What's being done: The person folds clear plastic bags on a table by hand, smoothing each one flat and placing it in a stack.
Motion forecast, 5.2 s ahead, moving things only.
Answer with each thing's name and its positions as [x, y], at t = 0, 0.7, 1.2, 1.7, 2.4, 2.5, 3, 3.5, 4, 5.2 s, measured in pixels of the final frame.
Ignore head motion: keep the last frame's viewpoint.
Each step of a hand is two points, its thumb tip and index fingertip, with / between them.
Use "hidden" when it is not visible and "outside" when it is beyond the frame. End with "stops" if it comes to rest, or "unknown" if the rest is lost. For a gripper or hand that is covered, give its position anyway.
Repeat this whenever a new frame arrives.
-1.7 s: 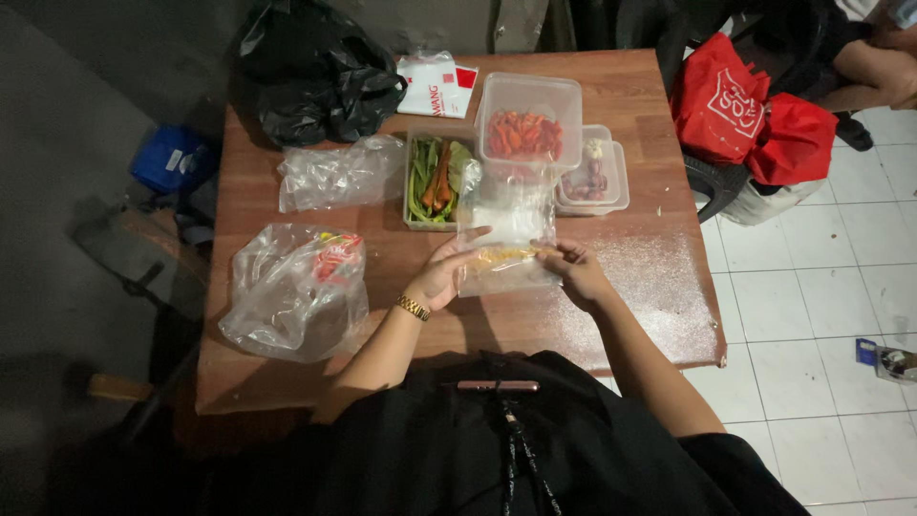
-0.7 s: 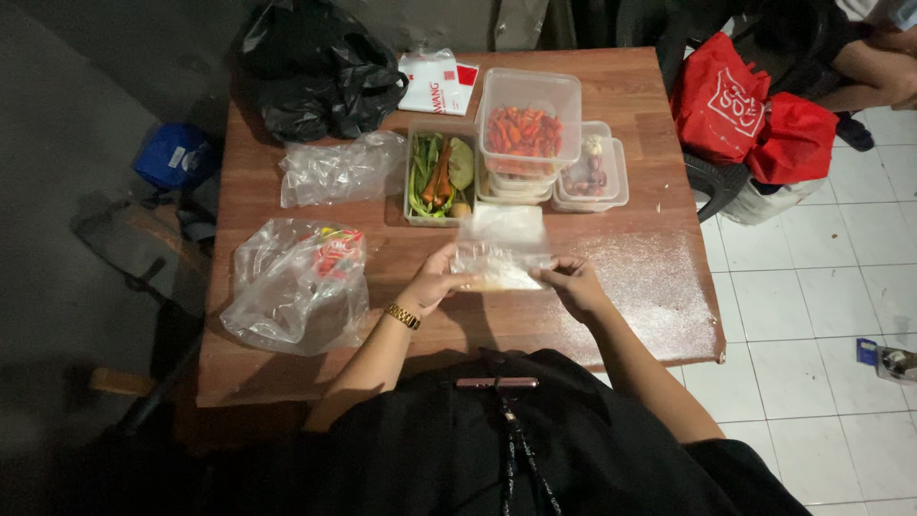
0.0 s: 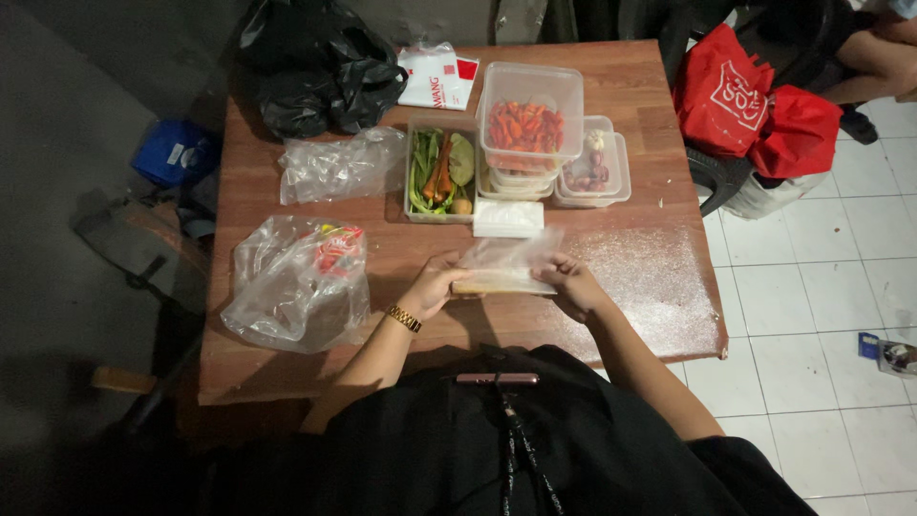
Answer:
clear plastic bag with orange stain: [507, 269] [499, 261] [502, 296] [504, 272] [504, 270] [504, 267] [504, 270] [504, 272] [503, 269] [503, 264]
left hand: [472, 271]/[482, 259] [472, 272]/[473, 247] [479, 284]/[486, 278] [461, 258]/[472, 260] [474, 266]/[478, 268] [475, 264]/[479, 263] [471, 265]/[474, 265] [471, 267]/[474, 266] [469, 268]/[474, 265] [454, 263]/[456, 258]
right hand: [540, 271]/[534, 261] [543, 261]/[537, 263] [540, 285]/[530, 266] [550, 270]/[545, 268] [557, 259]/[547, 263] [550, 261]/[547, 245] [546, 269]/[546, 250] [547, 269]/[546, 251] [546, 271]/[546, 252] [533, 281]/[530, 265]

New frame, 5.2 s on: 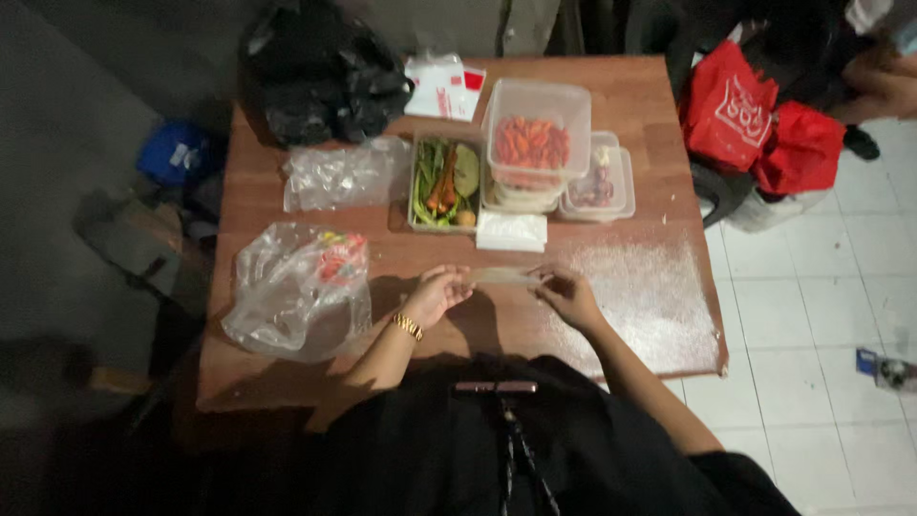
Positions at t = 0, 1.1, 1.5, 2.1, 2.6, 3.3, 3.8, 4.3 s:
clear plastic bag with orange stain: [504, 277] [509, 228] stops
long clear plastic bag: [345, 176] [345, 176] [345, 176] [345, 176] [345, 176] [339, 195] [342, 210] [338, 208]
left hand: [455, 273]/[457, 268] [506, 267]/[495, 239] [503, 262]/[505, 230] [515, 283]/[515, 237] [470, 273]/[466, 268] [389, 236]/[389, 215] [404, 245]/[392, 232] [348, 197]/[346, 204]
right hand: [534, 294]/[531, 278] [538, 236]/[537, 232] [534, 236]/[537, 234] [515, 264]/[519, 233] [516, 260]/[520, 236] [545, 322]/[542, 313] [546, 333]/[542, 323] [546, 334]/[542, 324]

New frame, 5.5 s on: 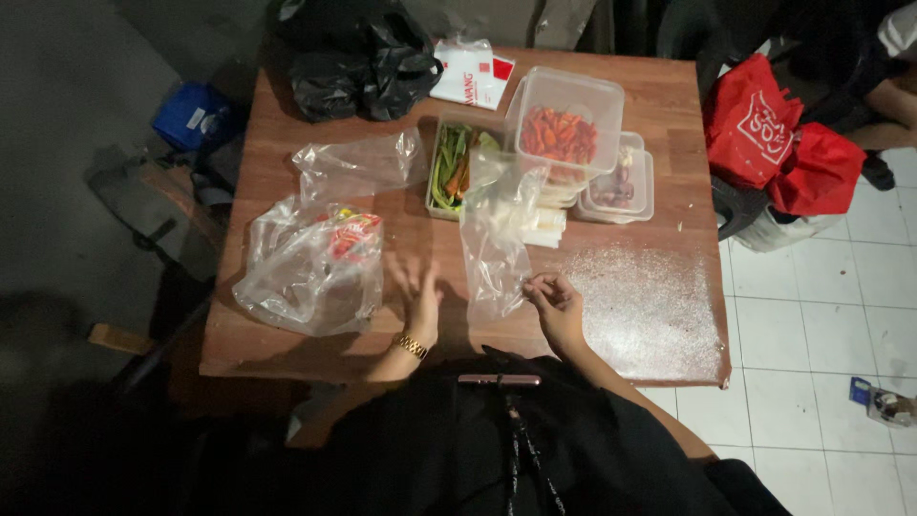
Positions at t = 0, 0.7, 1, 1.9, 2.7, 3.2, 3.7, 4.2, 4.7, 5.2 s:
long clear plastic bag: [499, 236] [512, 232] [525, 275] [535, 224] [537, 260] [535, 263] [525, 259] [522, 257] [517, 263] [518, 292]
left hand: [424, 261]/[374, 257] [480, 277]/[479, 259] [479, 298]/[491, 275] [440, 232]/[448, 230] [448, 237]/[455, 241] [438, 231]/[451, 235] [428, 229]/[440, 235] [421, 223]/[435, 231] [419, 226]/[428, 230] [426, 253]/[438, 253]
right hand: [530, 286]/[533, 281] [552, 292]/[562, 290] [585, 258]/[619, 211] [597, 267]/[600, 264] [620, 255]/[612, 248] [619, 246]/[608, 247] [598, 266]/[598, 265] [617, 264]/[617, 265] [616, 255]/[610, 263] [614, 280]/[601, 295]

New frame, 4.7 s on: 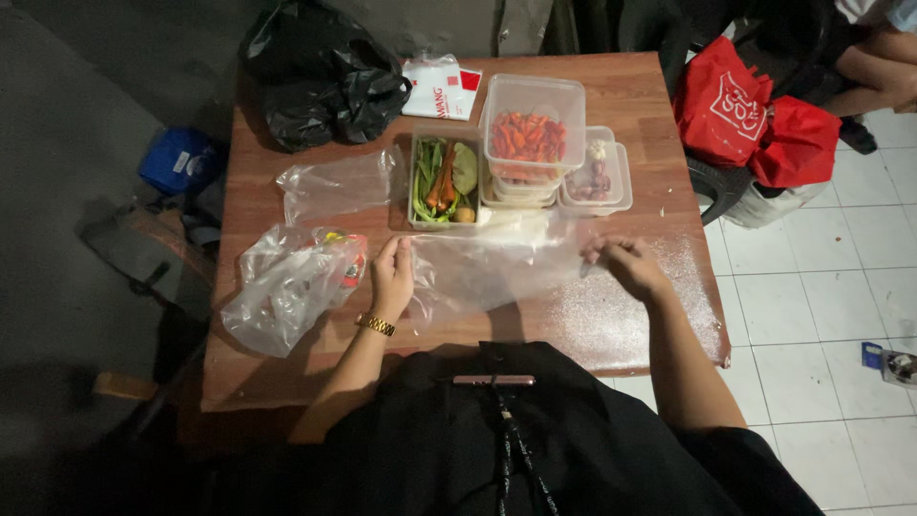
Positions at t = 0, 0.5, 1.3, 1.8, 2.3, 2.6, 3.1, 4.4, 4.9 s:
long clear plastic bag: [499, 265] [499, 292] [483, 283] [488, 285] [492, 289] [491, 290] [503, 268] [519, 200] [522, 226]
left hand: [404, 240]/[414, 244] [411, 264]/[424, 264] [392, 256]/[403, 269] [396, 259]/[409, 279] [399, 263]/[404, 283] [398, 258]/[405, 281] [400, 265]/[413, 269] [478, 245]/[471, 210] [474, 282]/[477, 278]
right hand: [600, 248]/[595, 257] [598, 273]/[588, 289] [578, 277]/[575, 277] [588, 268]/[581, 274] [591, 268]/[586, 269] [590, 272]/[586, 273] [601, 247]/[594, 254] [553, 245]/[563, 222] [494, 285]/[492, 233]

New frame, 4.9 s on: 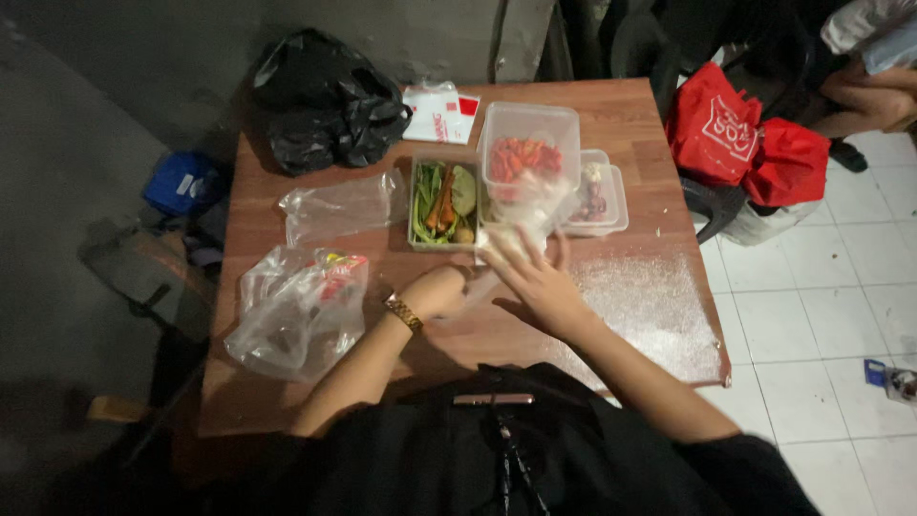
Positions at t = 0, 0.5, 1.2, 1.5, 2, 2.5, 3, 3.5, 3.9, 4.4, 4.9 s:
long clear plastic bag: [519, 236] [462, 297] [515, 232] [509, 240] [513, 245] [511, 235] [509, 234] [516, 215] [516, 203] stops
left hand: [473, 292]/[476, 289] [415, 292]/[430, 290] [393, 266]/[442, 239] [478, 309]/[470, 281] [478, 314]/[467, 271] [479, 266]/[494, 242] [472, 264]/[459, 219] [464, 271]/[477, 249] [481, 263]/[480, 261] [481, 252]/[482, 244] [479, 259]/[471, 227]
right hand: [492, 295]/[490, 244] [571, 259]/[564, 263] [512, 270]/[501, 258] [517, 265]/[501, 259] [572, 237]/[547, 238] [535, 241]/[530, 234] [548, 272]/[531, 258] [549, 259]/[540, 255] [546, 261]/[538, 257] [552, 254]/[544, 263] [548, 253]/[544, 258]

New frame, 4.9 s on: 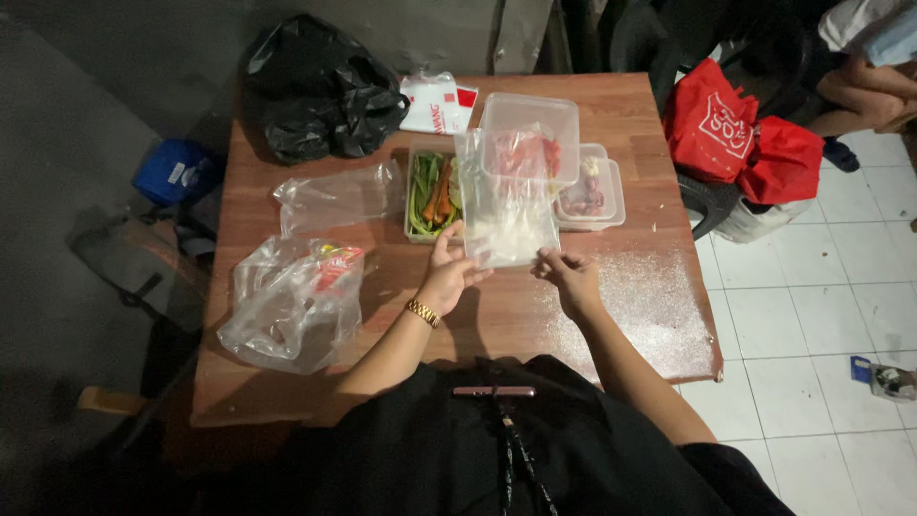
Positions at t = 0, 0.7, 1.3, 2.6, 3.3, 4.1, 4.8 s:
long clear plastic bag: [507, 199] [506, 209] [509, 205] [511, 223] [496, 250] [498, 251] [506, 260]
left hand: [476, 256]/[469, 224] [478, 250]/[493, 238] [476, 246]/[486, 228] [477, 247]/[478, 239] [469, 279]/[489, 234] [477, 261]/[488, 244] [457, 255]/[475, 248]
right hand: [545, 251]/[541, 255] [545, 249]/[546, 240] [540, 257]/[532, 248] [549, 257]/[544, 236] [538, 280]/[529, 270] [540, 265]/[554, 242] [547, 263]/[540, 265]

